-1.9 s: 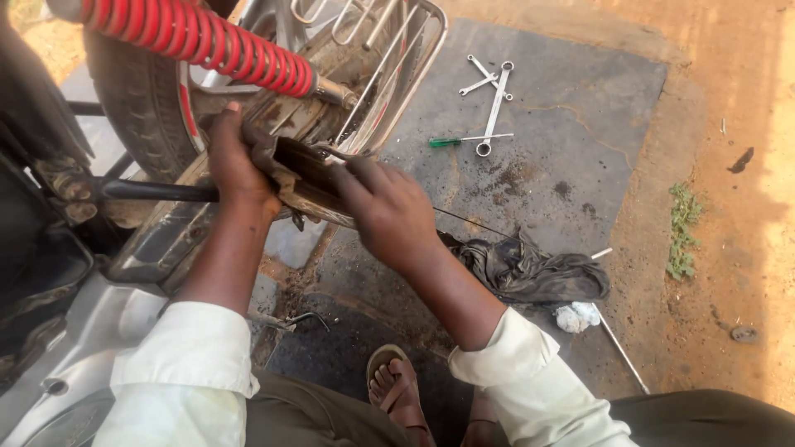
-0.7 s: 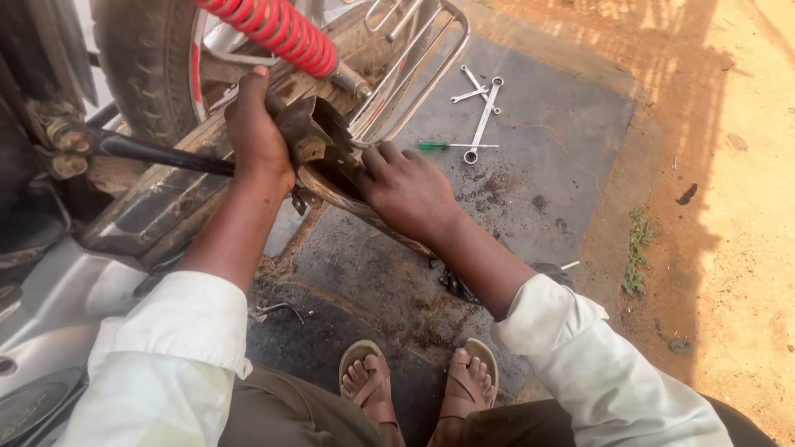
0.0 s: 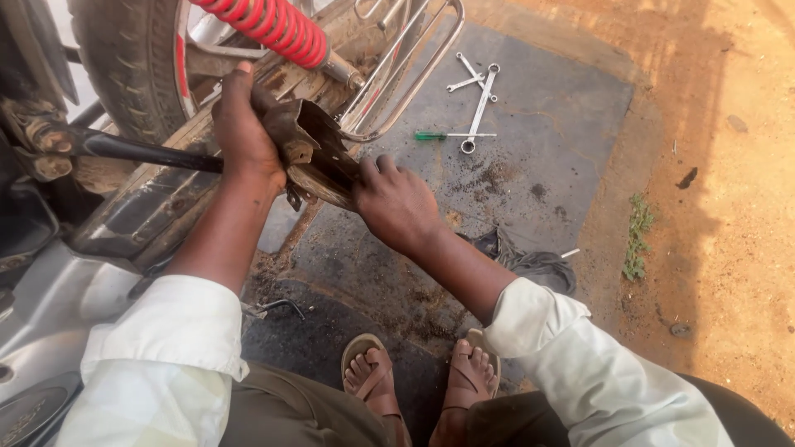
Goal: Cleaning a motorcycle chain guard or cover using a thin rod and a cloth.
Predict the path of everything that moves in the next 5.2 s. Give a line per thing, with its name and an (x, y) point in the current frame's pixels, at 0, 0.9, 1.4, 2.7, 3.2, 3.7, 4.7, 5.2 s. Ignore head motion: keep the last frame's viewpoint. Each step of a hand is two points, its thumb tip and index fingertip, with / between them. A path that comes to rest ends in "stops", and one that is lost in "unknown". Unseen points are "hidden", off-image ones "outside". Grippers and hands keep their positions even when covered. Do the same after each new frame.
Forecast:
rusty metal chain guard: (320, 161) (366, 187) (345, 175) (363, 190) (368, 187) (354, 198) (353, 193) (351, 182)
thin yellow-tipped hacksaw blade: hidden (326, 166) (336, 164) (339, 178) (333, 173) (408, 202) (429, 239) (455, 224)
left hand: (239, 65)/(259, 101) (261, 52)/(285, 103) (246, 54)/(273, 104) (255, 62)/(279, 105) (240, 70)/(282, 114) (243, 73)/(282, 123) (243, 106)/(272, 151) (283, 132)/(306, 155)
right hand: (364, 196)/(364, 187) (347, 208)/(337, 171) (349, 203)/(343, 160) (337, 206)/(320, 160) (347, 213)/(335, 164) (424, 206)/(403, 203) (463, 261)/(438, 235) (478, 247)/(462, 220)

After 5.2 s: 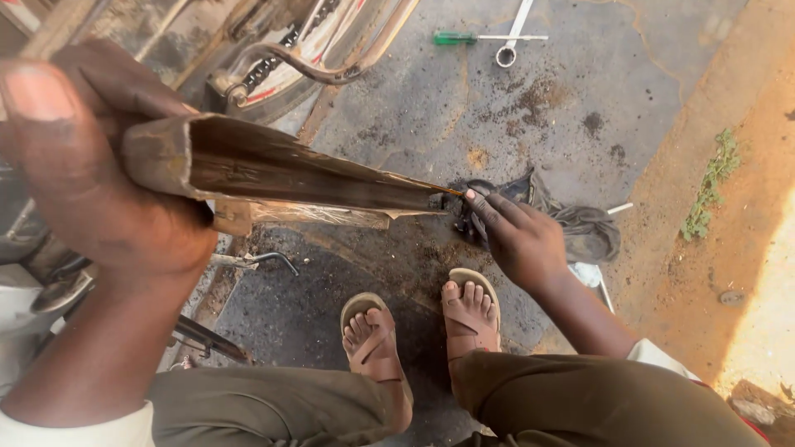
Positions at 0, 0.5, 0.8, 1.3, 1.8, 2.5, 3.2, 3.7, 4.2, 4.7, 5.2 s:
rusty metal chain guard: (292, 178) (293, 167) (263, 148) (256, 142) (269, 180) (284, 185) (284, 190) (279, 182) (279, 167) (281, 165) (284, 202)
thin yellow-tipped hacksaw blade: (457, 194) (491, 175) (521, 175) (572, 175) (447, 203) (442, 203) (427, 201) (436, 182) (405, 189) (398, 172) (436, 195)
left hand: (137, 116)/(208, 133) (236, 157)/(259, 107) (273, 190)/(259, 99) (250, 168)/(223, 95) (238, 208)/(209, 126) (246, 222)/(207, 137) (232, 216)/(191, 139) (235, 212)/(204, 136) (249, 206)/(211, 126) (288, 214)/(230, 125) (252, 231)/(207, 142)
right hand: (487, 223)/(467, 191) (502, 189)/(491, 174) (484, 162)/(456, 134) (478, 187)/(449, 156) (457, 213)/(456, 193) (449, 211)/(450, 203) (437, 204)/(439, 199) (442, 192)/(441, 185) (446, 211)/(421, 181) (428, 214)/(409, 173) (452, 215)/(437, 189)

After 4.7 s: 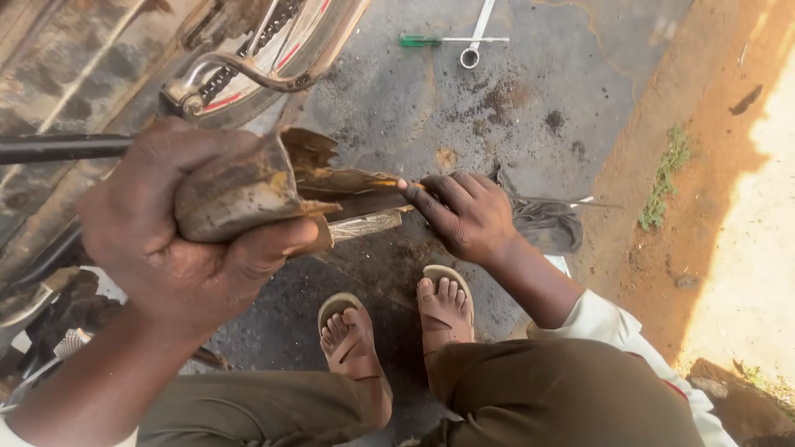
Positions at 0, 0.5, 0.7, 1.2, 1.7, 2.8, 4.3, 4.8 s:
rusty metal chain guard: (298, 189) (300, 222) (255, 216) (267, 227) (262, 231) (266, 217) (264, 241) (254, 223)
thin yellow-tipped hacksaw blade: (395, 184) (428, 203) (430, 215) (419, 251) (415, 249) (386, 244) (423, 250) (406, 233)
left hand: (305, 234)/(251, 150) (272, 249)/(232, 167) (210, 271)/(210, 177) (120, 188)/(207, 210) (147, 216)/(204, 198) (193, 248)/(199, 186) (156, 211)/(180, 193) (162, 208)/(177, 193)
right hand: (422, 223)/(406, 185) (443, 223)/(429, 198) (445, 236)/(440, 220) (425, 257)/(411, 238) (430, 264)/(415, 241) (407, 248)/(410, 255) (433, 261)/(418, 240) (428, 260)/(409, 228)

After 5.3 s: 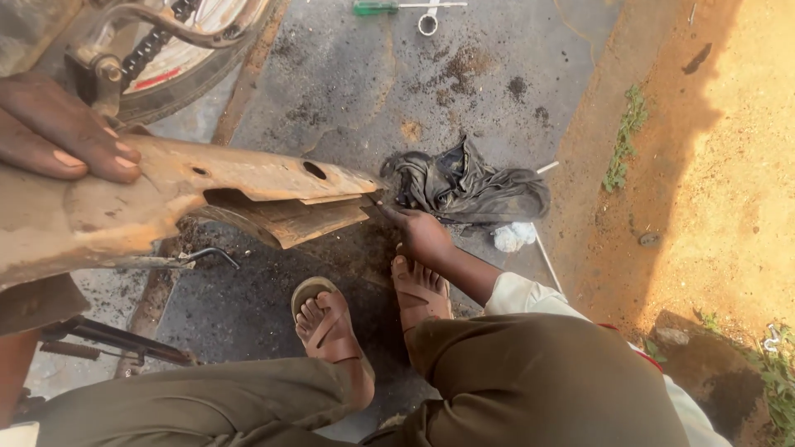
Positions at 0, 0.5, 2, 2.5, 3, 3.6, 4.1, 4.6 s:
rusty metal chain guard: (180, 192) (184, 202) (187, 192) (180, 197) (195, 192) (214, 202) stops
thin yellow-tipped hacksaw blade: (379, 205) (369, 205) (358, 218) (345, 216) (336, 200) (317, 205) (327, 210) (327, 212)
left hand: (58, 195)/(77, 169) (64, 188)/(84, 172) outside/(99, 178) outside/(97, 183) outside/(117, 173) outside/(114, 153) outside/(107, 151) outside/(101, 151)
right hand: (405, 251)/(383, 203) (401, 225)/(373, 202) (373, 226)/(355, 206) (383, 223)/(355, 208) (379, 218)/(350, 198) (372, 236)/(330, 215) (378, 236)/(334, 206) (374, 235)/(333, 205)

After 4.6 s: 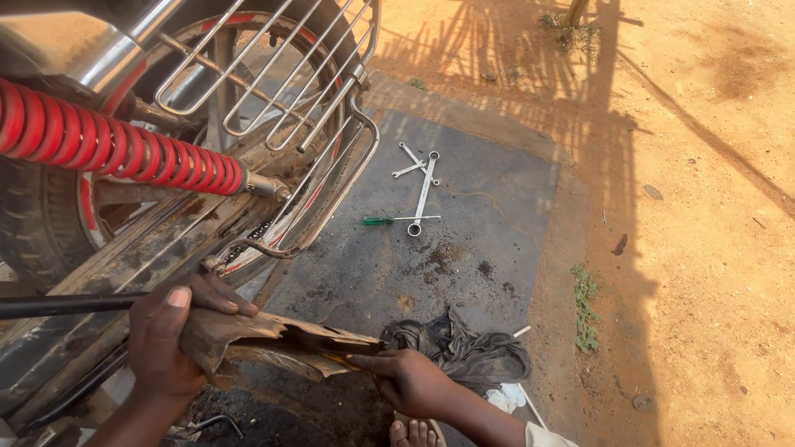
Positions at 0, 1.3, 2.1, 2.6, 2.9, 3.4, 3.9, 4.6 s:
rusty metal chain guard: (276, 341) (273, 344) (273, 327) (275, 297) (279, 296) (278, 298) (279, 296) (278, 290)
thin yellow-tipped hacksaw blade: (345, 361) (348, 365) (361, 352) (475, 327) (298, 282) (464, 271) (431, 281) (458, 245)
left hand: (174, 297)/(223, 307) (174, 298)/(224, 308) (172, 280)/(223, 296) (168, 254)/(217, 276) (182, 242)/(221, 264) (205, 230)/(237, 253) (216, 228)/(247, 251) (212, 228)/(241, 255)
right hand: (382, 382)/(350, 356) (382, 383)/(352, 357) (386, 367)/(359, 338) (398, 333)/(367, 314) (370, 290)/(310, 277) (344, 286)/(299, 270) (329, 293)/(294, 268) (339, 263)/(300, 251)

